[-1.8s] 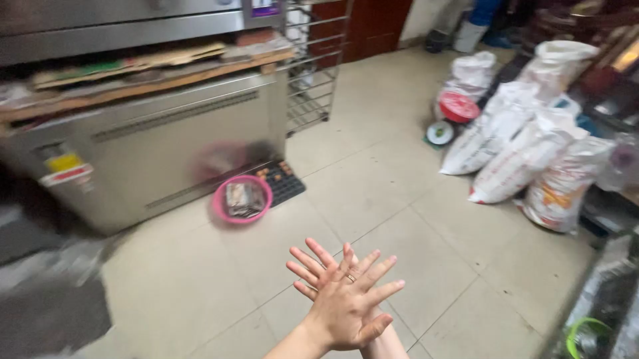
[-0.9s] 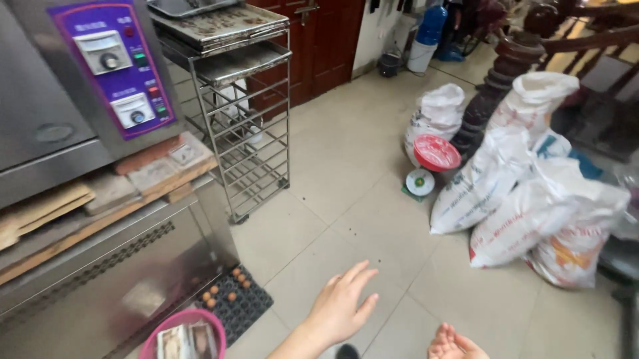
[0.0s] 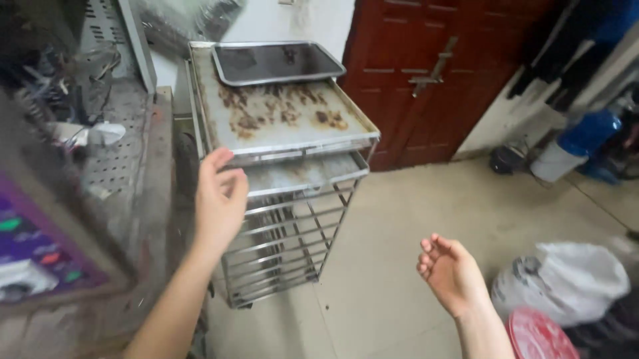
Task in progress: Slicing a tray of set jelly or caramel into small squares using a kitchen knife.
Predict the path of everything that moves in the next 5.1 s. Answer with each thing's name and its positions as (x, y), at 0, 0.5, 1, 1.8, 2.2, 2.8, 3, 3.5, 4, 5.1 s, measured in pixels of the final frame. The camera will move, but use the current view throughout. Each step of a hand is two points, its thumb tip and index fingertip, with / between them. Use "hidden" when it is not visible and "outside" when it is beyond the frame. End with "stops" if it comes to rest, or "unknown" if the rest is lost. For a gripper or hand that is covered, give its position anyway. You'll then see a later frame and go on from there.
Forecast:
metal tray of dark red jelly: (277, 63) (277, 63) (271, 63) (345, 47) (495, 99) outside outside outside hidden hidden
left hand: (245, 179)/(227, 153) (201, 77)/(191, 63) (208, 85)/(192, 91) (281, 47)/(274, 48) (429, 68)/(420, 68) (575, 244)/(567, 241) (627, 347)/(620, 347) outside outside outside
right hand: (442, 243)/(435, 244) (404, 88)/(396, 89) (337, 56)/(335, 67) (414, 68)/(421, 77) (571, 187)/(580, 198) outside outside unknown

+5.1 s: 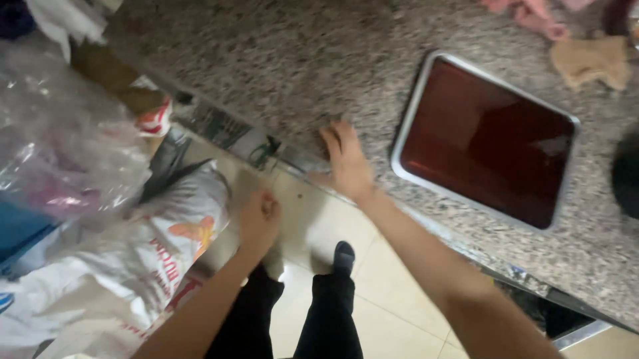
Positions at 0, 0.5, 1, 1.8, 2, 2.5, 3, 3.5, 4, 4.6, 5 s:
metal tray of dark red jelly: (486, 141) (486, 141) (486, 141) (486, 141) (486, 141) (486, 141) (452, 96) (506, 59) stops
long knife with black handle: hidden hidden hidden (233, 147) (287, 171) (480, 210) (515, 87) outside outside (549, 38) (559, 136)
left hand: (275, 202)/(271, 193) (268, 159)/(260, 166) (276, 149)/(269, 145) (249, 207)/(263, 222) (281, 207)/(299, 233) (462, 254)/(455, 289) (494, 136)/(474, 171) outside/(347, 17) outside/(368, 3) (514, 97)/(508, 118) (532, 193)/(508, 235)
right hand: (311, 171)/(327, 127) (299, 149)/(311, 100) (300, 145)/(310, 95) (273, 155)/(281, 112) (289, 155)/(306, 119) (466, 173)/(503, 160) (541, 174)/(520, 163) outside outside outside (602, 64)/(628, 49)

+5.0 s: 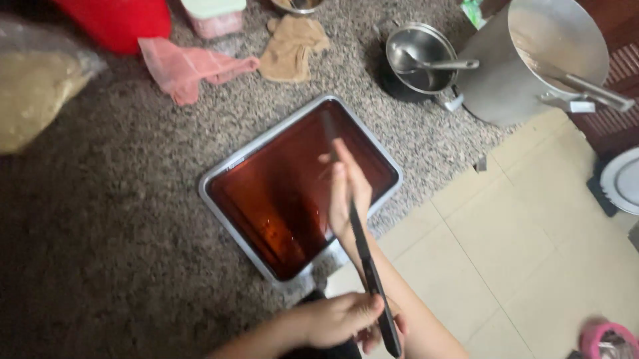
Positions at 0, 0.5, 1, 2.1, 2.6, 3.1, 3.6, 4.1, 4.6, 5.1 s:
long knife with black handle: (361, 241) (408, 266) (305, 207) (373, 242) (294, 192) (315, 218) (369, 227) (281, 190) (318, 216) (368, 260)
left hand: (382, 304)/(399, 334) (233, 212)/(204, 168) (242, 213)/(225, 172) (241, 216)/(222, 176) (241, 222)/(223, 181) (240, 221)/(222, 181) (243, 221)/(224, 181) (240, 224)/(221, 185) (243, 223)/(226, 183) (249, 220)/(233, 182)
right hand: (337, 166)/(340, 141) (358, 210)/(354, 196) (250, 180)/(245, 169) (304, 244)/(298, 241) (236, 179)/(231, 172) (263, 206)/(255, 199) (306, 239)/(300, 240) (232, 177)/(226, 172) (266, 204)/(262, 199) (312, 241)/(303, 235)

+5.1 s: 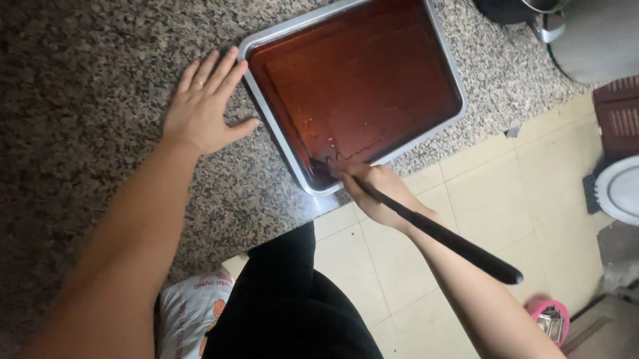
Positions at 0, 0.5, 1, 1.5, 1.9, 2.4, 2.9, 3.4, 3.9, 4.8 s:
long knife with black handle: (411, 217) (441, 195) (363, 109) (354, 103) (398, 167) (427, 226) (423, 190) (422, 130) (361, 83) (434, 226)
left hand: (255, 123)/(243, 61) (255, 125)/(240, 63) (254, 129)/(240, 67) (254, 131)/(239, 71) (258, 131)/(244, 72) (256, 129)/(242, 69) (254, 130)/(240, 70) (255, 133)/(239, 74) (251, 136)/(236, 76) (260, 132)/(245, 73)
right hand: (346, 177)/(333, 165) (354, 188)/(337, 182) (290, 70)/(282, 52) (288, 77)/(280, 62) (331, 140)/(319, 127) (357, 197)/(346, 186) (344, 186)/(342, 181) (325, 94)/(317, 79) (284, 68)/(277, 66) (355, 196)/(346, 186)

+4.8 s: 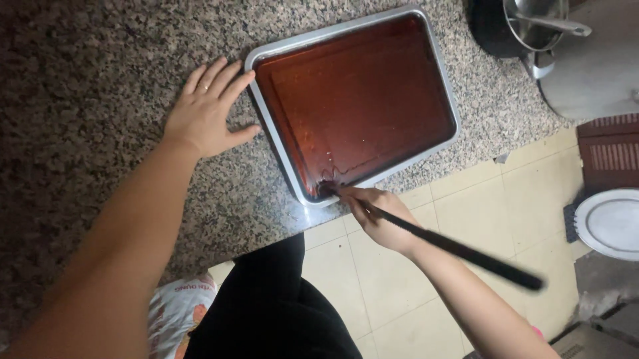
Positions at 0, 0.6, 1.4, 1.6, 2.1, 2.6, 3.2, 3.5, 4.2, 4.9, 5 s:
long knife with black handle: (424, 234) (375, 80) (423, 188) (432, 208) (429, 98) (371, 59) (435, 204) (458, 158) (392, 63) (441, 208) (453, 187)
right hand: (349, 200)/(340, 190) (300, 55)/(292, 49) (349, 162)/(345, 165) (356, 181)/(351, 178) (335, 74)/(325, 72) (303, 57)/(293, 57) (359, 182)/(353, 179) (359, 149)/(346, 150) (320, 58)/(310, 59) (365, 183)/(357, 176) (366, 173)/(356, 165)

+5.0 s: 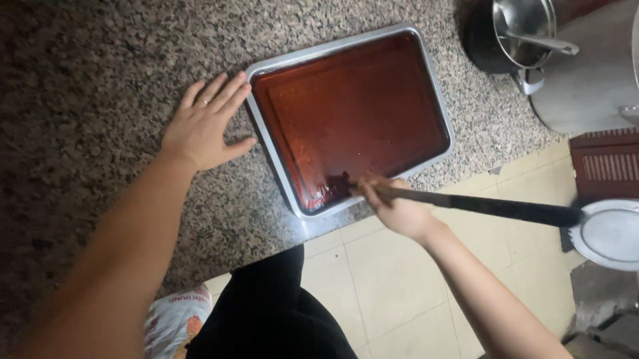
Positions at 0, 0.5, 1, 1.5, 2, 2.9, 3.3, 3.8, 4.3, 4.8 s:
long knife with black handle: (449, 201) (386, 65) (406, 122) (443, 171) (398, 69) (451, 208) (453, 109) (406, 69) (455, 191) (440, 86)
right hand: (363, 187)/(353, 180) (313, 63)/(305, 63) (338, 113)/(330, 111) (367, 179)/(359, 180) (325, 58)/(316, 57) (379, 187)/(371, 180) (367, 83)/(354, 83) (337, 64)/(327, 66) (381, 178)/(375, 175) (358, 72)/(348, 69)

